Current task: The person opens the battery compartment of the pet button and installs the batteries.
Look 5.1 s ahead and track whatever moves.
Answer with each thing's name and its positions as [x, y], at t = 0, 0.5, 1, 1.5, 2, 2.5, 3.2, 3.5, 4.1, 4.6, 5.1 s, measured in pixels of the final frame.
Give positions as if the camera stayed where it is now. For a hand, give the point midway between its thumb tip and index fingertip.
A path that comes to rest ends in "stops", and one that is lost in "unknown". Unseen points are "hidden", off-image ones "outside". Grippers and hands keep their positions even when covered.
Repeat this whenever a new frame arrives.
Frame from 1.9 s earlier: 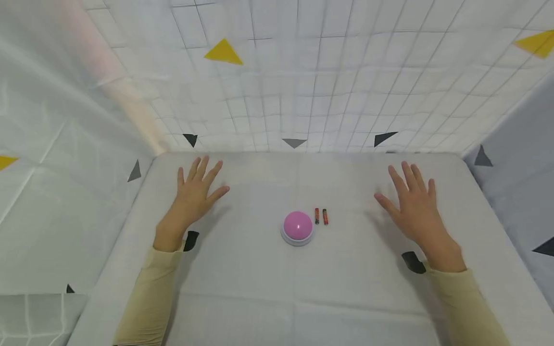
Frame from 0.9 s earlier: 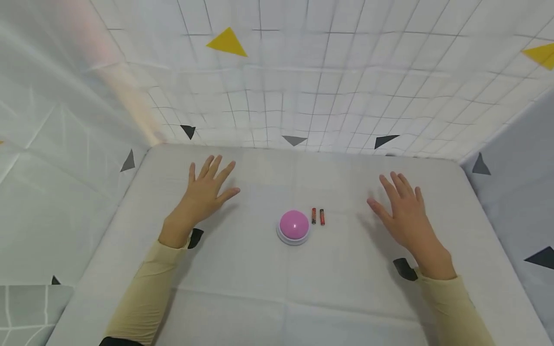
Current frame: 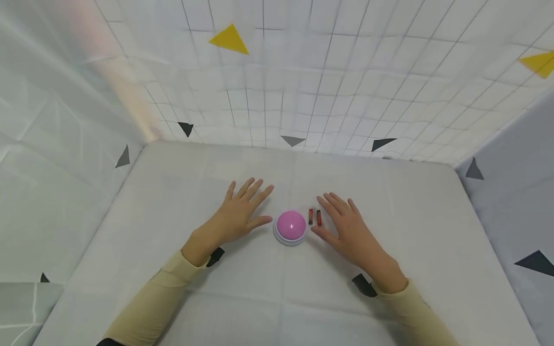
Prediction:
left hand: [277, 203] [289, 220] [289, 222] [284, 223] [279, 223] [283, 228] [295, 232] [295, 230] [291, 221] stops
right hand: [321, 215] [299, 226] [293, 226] [292, 231] [291, 236] [293, 233] [301, 228] [304, 221] [299, 220] [293, 236] [293, 242]

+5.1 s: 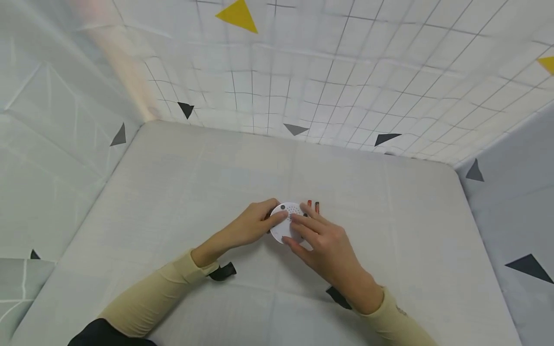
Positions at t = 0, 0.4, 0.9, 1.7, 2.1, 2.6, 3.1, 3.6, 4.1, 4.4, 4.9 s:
white battery cover: [284, 232] [284, 231] [283, 233] [282, 232] [282, 232] [282, 228] [280, 229] [282, 231] [300, 222] [318, 205] [334, 202]
right hand: [294, 234] [294, 234] [298, 232] [291, 236] [293, 235] [290, 233] [288, 235] [287, 238] [304, 225] [323, 209] [341, 201]

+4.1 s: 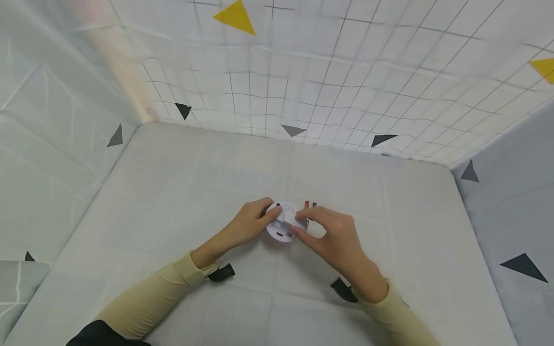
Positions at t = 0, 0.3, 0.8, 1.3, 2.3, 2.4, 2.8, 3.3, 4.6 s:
red and black battery: [314, 206] [314, 206] [314, 206] [314, 206] [314, 210] [315, 210] [314, 217] [315, 223] [306, 222]
white battery cover: [297, 222] [315, 206] [332, 202] [339, 200] hidden hidden hidden hidden hidden
right hand: [301, 225] [320, 209] [338, 202] [346, 202] [321, 211] [321, 212] [321, 216] [322, 223] [314, 227]

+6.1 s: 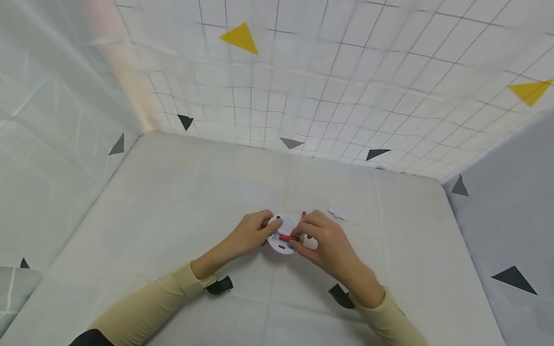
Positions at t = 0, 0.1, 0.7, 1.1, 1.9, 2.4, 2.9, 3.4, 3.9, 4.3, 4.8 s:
right hand: [298, 241] [296, 241] [296, 239] [301, 225] [296, 224] [294, 225] [294, 226] [306, 213] [309, 214] [306, 216] [303, 221]

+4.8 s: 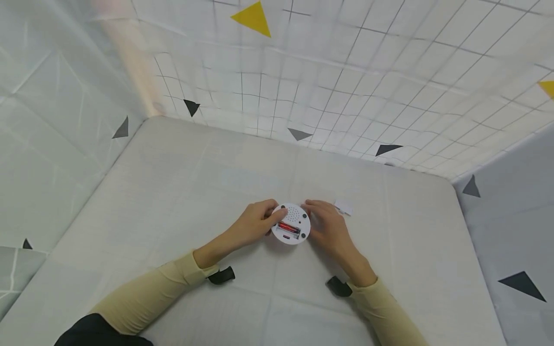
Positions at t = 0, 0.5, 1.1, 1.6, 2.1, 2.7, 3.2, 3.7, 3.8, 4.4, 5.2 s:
red and black battery: hidden hidden hidden [312, 218] [313, 219] [308, 224] [304, 229] [301, 231] [299, 232] [293, 238] [290, 241]
right hand: [309, 216] [309, 220] [307, 224] [312, 223] [317, 217] [310, 223] [304, 228] [302, 230] [302, 230] [290, 238] [288, 241]

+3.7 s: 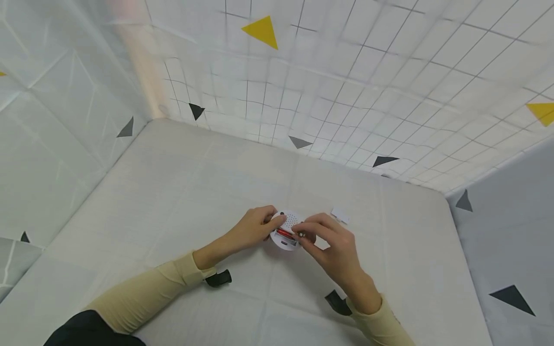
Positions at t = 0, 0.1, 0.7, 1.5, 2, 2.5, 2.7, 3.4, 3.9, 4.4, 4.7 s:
red and black battery: [300, 235] [299, 236] [292, 241] [289, 244] [288, 242] stops
right hand: [301, 234] [301, 234] [290, 241] [287, 244] [288, 243] [285, 247] [284, 248] [286, 248] [288, 247] [288, 246] [293, 241]

